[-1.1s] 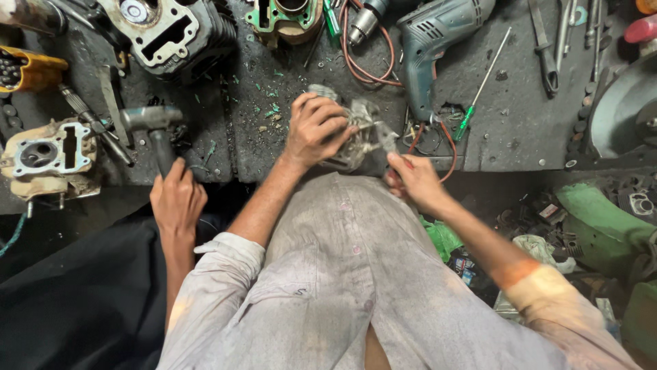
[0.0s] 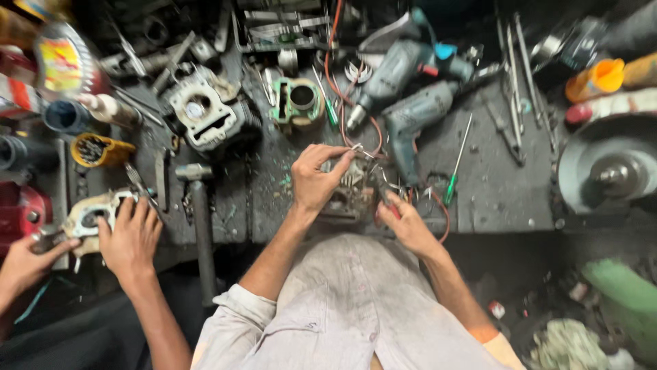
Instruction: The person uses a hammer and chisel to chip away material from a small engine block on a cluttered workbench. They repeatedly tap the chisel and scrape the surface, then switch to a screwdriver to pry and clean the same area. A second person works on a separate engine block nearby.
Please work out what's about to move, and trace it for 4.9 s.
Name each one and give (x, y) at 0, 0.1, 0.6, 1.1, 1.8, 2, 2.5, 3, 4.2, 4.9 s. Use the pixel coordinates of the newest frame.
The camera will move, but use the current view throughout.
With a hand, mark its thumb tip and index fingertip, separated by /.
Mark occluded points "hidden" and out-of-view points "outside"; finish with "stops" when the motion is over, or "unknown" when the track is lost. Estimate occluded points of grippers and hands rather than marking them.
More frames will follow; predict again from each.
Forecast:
small finned engine cylinder head: (344, 195) (344, 195) (344, 195) (344, 195) (344, 195) (344, 195) (344, 195) (344, 195) (332, 181) (323, 186)
red-handled pliers: (387, 198) (377, 199) (357, 213) (363, 211) (385, 184) (395, 170) (448, 142) (465, 112) stops
long green-handled screwdriver: (459, 161) (459, 161) (459, 161) (459, 161) (459, 161) (459, 161) (459, 161) (459, 161) (464, 172) (394, 183)
small pale wire-like scrap: (359, 150) (350, 126) (414, 108) hidden hidden hidden hidden hidden hidden hidden
left hand: (349, 155)/(345, 150) (339, 129)/(334, 124) (396, 110)/(399, 98) outside (267, 148)/(269, 143) (286, 168)/(284, 161) (347, 194)/(344, 164) (328, 182)/(323, 158) (372, 195)/(367, 190) (305, 172)/(311, 171)
right hand: (379, 210)/(369, 199) (373, 213)/(364, 204) (357, 227)/(358, 217) (342, 217)/(340, 206) (388, 181)/(380, 198) (396, 165)/(388, 178) (449, 117)/(439, 126) (440, 168)/(466, 168) (484, 161)/(483, 161) (473, 186)/(443, 202)

